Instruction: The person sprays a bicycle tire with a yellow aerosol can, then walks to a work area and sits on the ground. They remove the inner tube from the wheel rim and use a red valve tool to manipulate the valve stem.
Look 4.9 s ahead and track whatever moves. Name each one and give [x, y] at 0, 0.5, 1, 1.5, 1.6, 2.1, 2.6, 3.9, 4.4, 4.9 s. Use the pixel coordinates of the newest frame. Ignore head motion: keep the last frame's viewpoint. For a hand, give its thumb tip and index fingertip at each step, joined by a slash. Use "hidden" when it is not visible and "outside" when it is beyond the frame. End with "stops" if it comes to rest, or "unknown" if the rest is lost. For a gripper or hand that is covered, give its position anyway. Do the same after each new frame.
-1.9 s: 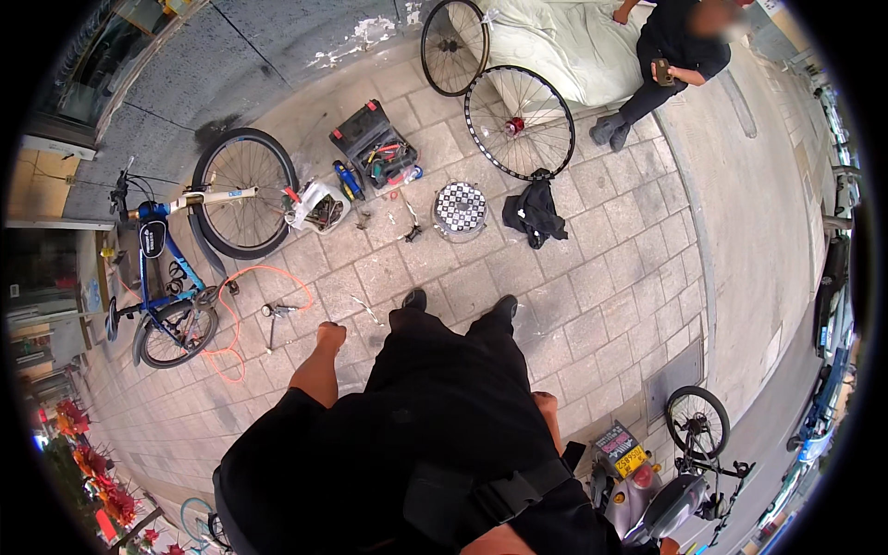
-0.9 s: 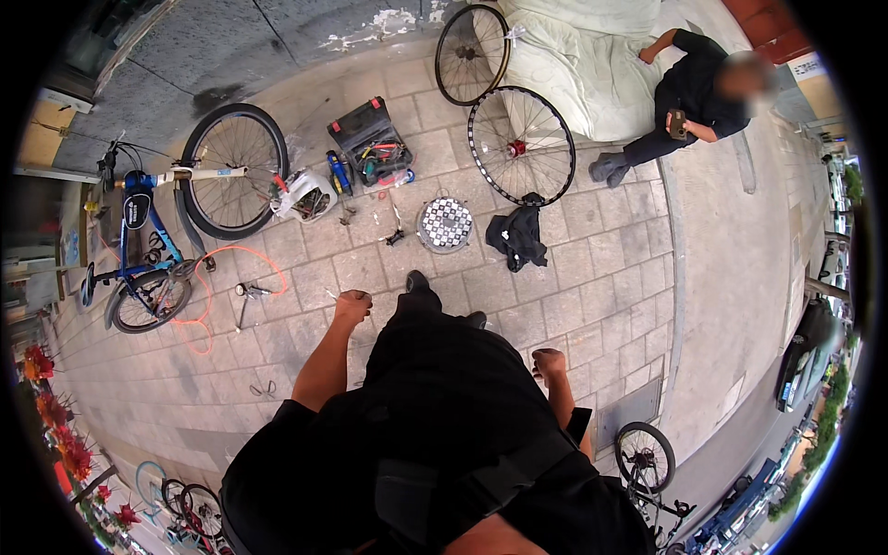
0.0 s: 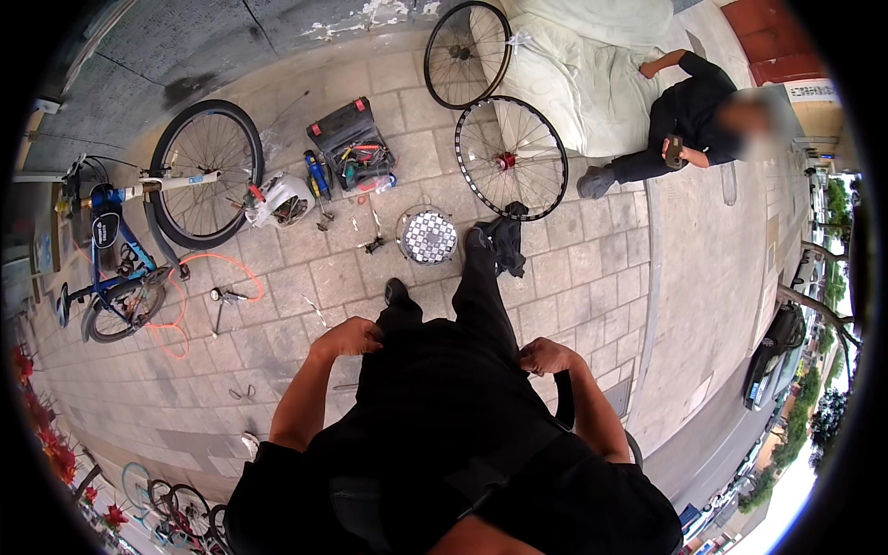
checkered round stool: [429, 236] [429, 236] [429, 234] [434, 276] [438, 288] [426, 277] [436, 274] stops
small silvery part: hidden hidden [404, 250] [386, 224] [385, 221] [377, 211] [373, 234] [382, 230] stops
left hand: [378, 348]/[379, 340] [418, 368]/[418, 361] [418, 257]/[413, 254] [394, 221]/[389, 215] [392, 219]/[387, 212] [386, 212]/[380, 201] [382, 237]/[374, 229] [389, 236]/[382, 227] stops
right hand: [524, 365]/[528, 370] [552, 301]/[558, 303] [453, 242]/[448, 225] [443, 265]/[436, 259] [446, 280]/[438, 278] [446, 292]/[444, 291] [412, 216]/[411, 209] [430, 207]/[430, 203] [469, 176]/[470, 168] [564, 140]/[570, 143]

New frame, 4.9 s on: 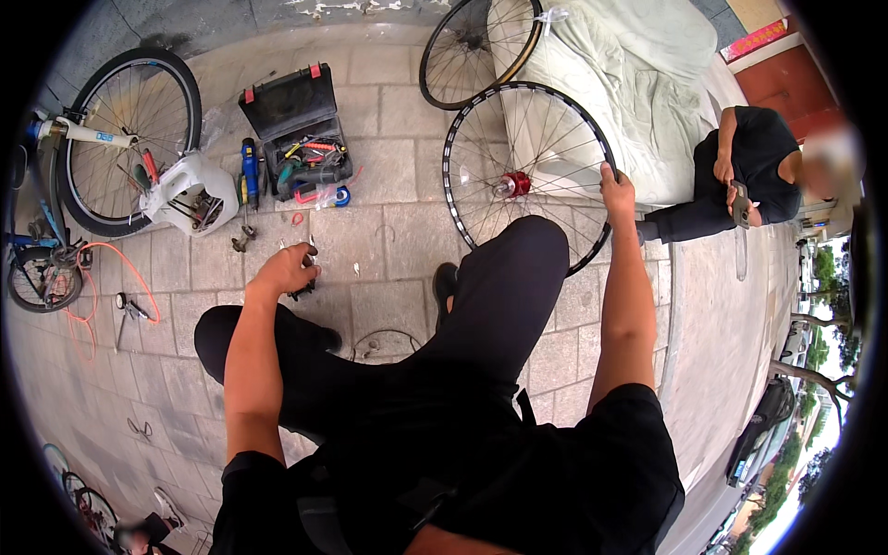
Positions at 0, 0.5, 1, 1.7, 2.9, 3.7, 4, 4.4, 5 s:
bicycle wheel with red hub: [526, 180] [517, 178] [498, 180] [452, 178] [401, 147] [435, 151] [438, 150] [432, 155] [443, 182]
small silvery part: [308, 258] [316, 254] [292, 237] [256, 212] [267, 217] [272, 212] [265, 215] [243, 222] hidden
left hand: [315, 271]/[311, 254] [326, 265]/[322, 247] [325, 263]/[320, 244] [269, 219]/[258, 206] [287, 211]/[244, 198] [281, 216]/[262, 192] [281, 219]/[264, 194] [256, 228]/[244, 204] [305, 272]/[298, 275]
right hand: [605, 164]/[610, 172] [591, 171]/[598, 177] [572, 167]/[574, 163] [494, 138]/[489, 125] [571, 118]/[575, 101] [601, 111]/[599, 98] [612, 118]/[609, 105] [603, 110]/[601, 100] [458, 128]/[464, 130]

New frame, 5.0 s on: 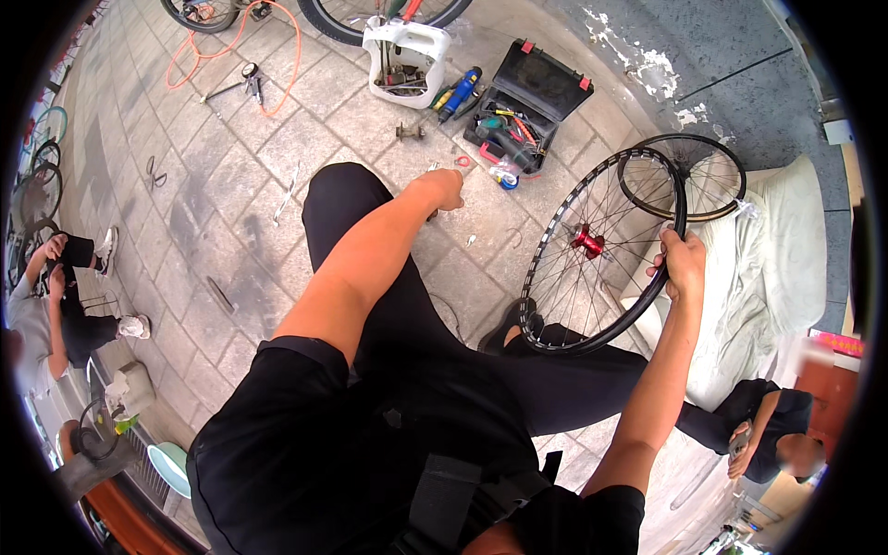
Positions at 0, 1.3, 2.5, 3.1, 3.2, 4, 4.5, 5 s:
bicycle wheel with red hub: [599, 247] [607, 265] [581, 255] [535, 203] [517, 202] [503, 178] [510, 143] [518, 135]
black wheel hub: [421, 211] [421, 211] [421, 211] [421, 211] [421, 211] [421, 211] [419, 225] [400, 126]
left hand: [455, 207]/[445, 202] [446, 211]/[435, 213] [415, 69]/[413, 75] [383, 62]/[390, 70] [376, 63]/[384, 71] [413, 216]/[414, 201] [409, 230]/[411, 220] [411, 131]/[404, 137]
right hand: [665, 230]/[665, 234] [671, 258]/[666, 262] [631, 239]/[628, 241] [615, 204]/[613, 194] [584, 196]/[583, 189] [537, 167]/[535, 162] [543, 172]/[545, 163] [540, 181]/[544, 164]

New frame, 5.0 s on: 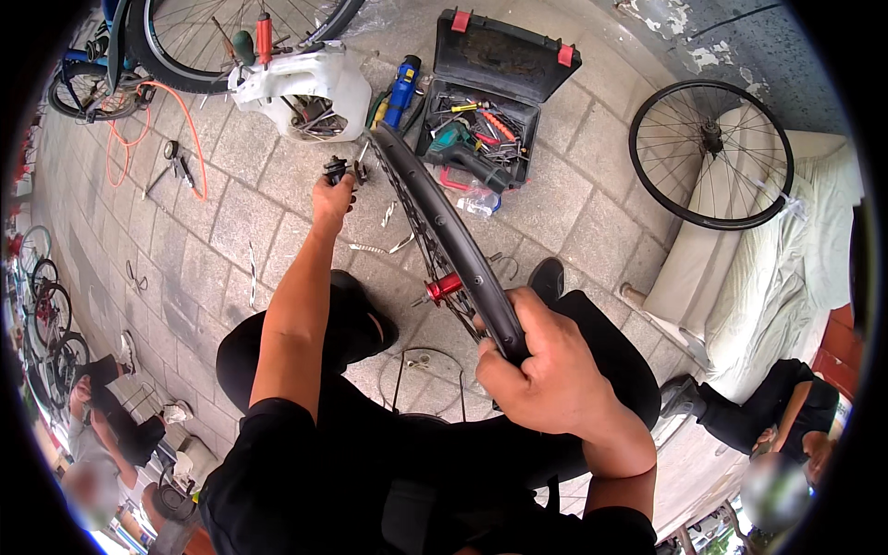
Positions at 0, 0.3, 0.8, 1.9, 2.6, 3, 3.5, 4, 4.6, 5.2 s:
bicycle wheel with red hub: [450, 264] [471, 263] [498, 258] [500, 290] [493, 265] [494, 285] [470, 371] [421, 398] [386, 321] [389, 334]
black wheel hub: [337, 172] [378, 119] [474, 110] hidden hidden hidden hidden hidden hidden hidden
small red ring-shaped valve tool: [418, 210] [418, 210] [418, 210] [418, 210] hidden hidden [444, 307] [487, 341] [562, 335] [594, 353]
left hand: [352, 173]/[348, 180] [389, 125]/[391, 117] [390, 104]/[389, 105] [402, 219]/[392, 211] [419, 230]/[408, 222] [392, 234]/[383, 230] [421, 259]/[454, 228] [439, 364]/[425, 292] [313, 269]/[312, 230] [309, 291]/[316, 258]
right hand: [487, 355]/[497, 312] [507, 368]/[524, 333] [547, 353]/[556, 325] [559, 331]/[561, 313] [570, 327]/[573, 305] [567, 313]/[564, 291] [517, 308]/[557, 251] [496, 314]/[479, 297] [560, 315]/[549, 294] [595, 323]/[587, 314]

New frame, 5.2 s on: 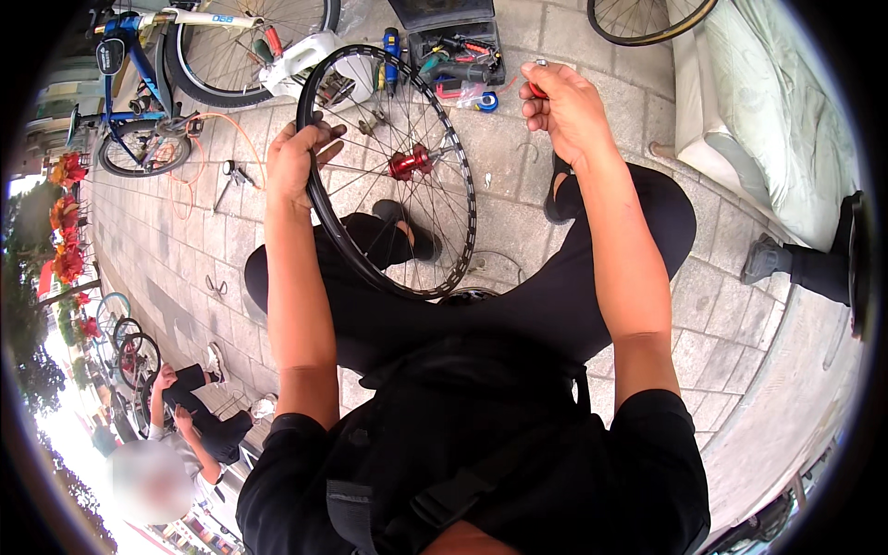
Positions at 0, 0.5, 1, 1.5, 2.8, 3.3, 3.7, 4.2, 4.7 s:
bicycle wheel with red hub: [393, 169] [398, 158] [388, 171] [401, 154] [384, 183] [384, 195] [407, 172] [375, 175] [414, 172]
small red ring-shaped valve tool: [536, 86] [527, 72] [531, 76] [533, 79] hidden [426, 155] [378, 216] [382, 168] [368, 189]
left hand: [319, 132]/[323, 117] [366, 195]/[357, 175] [325, 127]/[325, 127] [351, 189]/[344, 169] [297, 228]/[330, 232] [315, 162]/[345, 184] [357, 52]/[371, 83] [326, 230]/[295, 200] [350, 196]/[336, 174]
right hand: [523, 67]/[529, 78] [513, 55]/[516, 66] [524, 55]/[525, 68] [525, 50]/[523, 61] [470, 68]/[478, 79] [412, 176]/[423, 165] [363, 232]/[371, 230] [377, 171]/[386, 183] [371, 190]/[375, 197]

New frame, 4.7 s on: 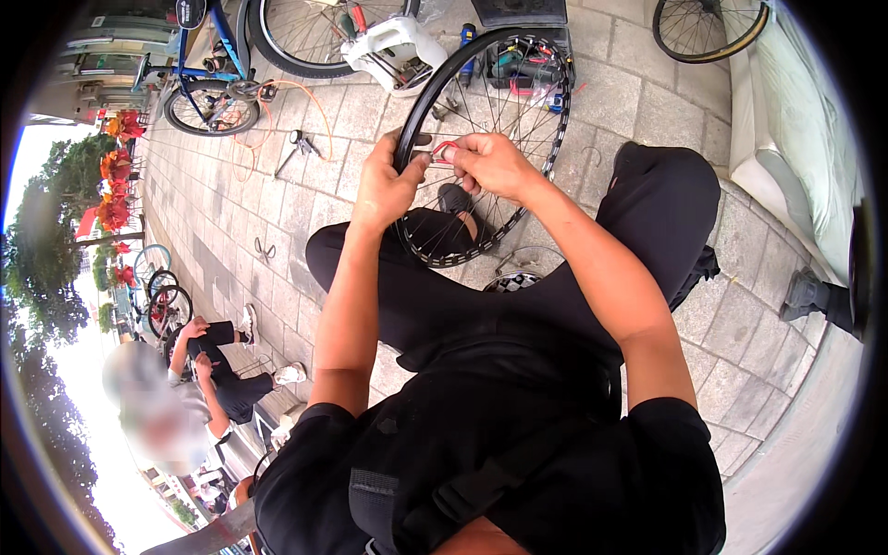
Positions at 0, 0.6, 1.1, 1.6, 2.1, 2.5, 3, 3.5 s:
bicycle wheel with red hub: [488, 144] [487, 139] [495, 136] [498, 128] [501, 127] [502, 126] [489, 135] [489, 138]
small red ring-shaped valve tool: [444, 151] [441, 120] [445, 117] hidden hidden hidden hidden hidden
left hand: [425, 157]/[413, 135] [421, 132]/[415, 128] [439, 124]/[419, 122] [463, 138]/[446, 123] [469, 152]/[452, 140] [468, 155]/[453, 145] [467, 156]/[452, 143] [476, 145]/[458, 128]
right hand: [446, 153]/[448, 163] [444, 119]/[432, 123] [448, 124]/[436, 116] [474, 120]/[458, 123] [485, 125]/[469, 138] [475, 126]/[460, 137] [474, 122]/[468, 139] [492, 115]/[484, 119]

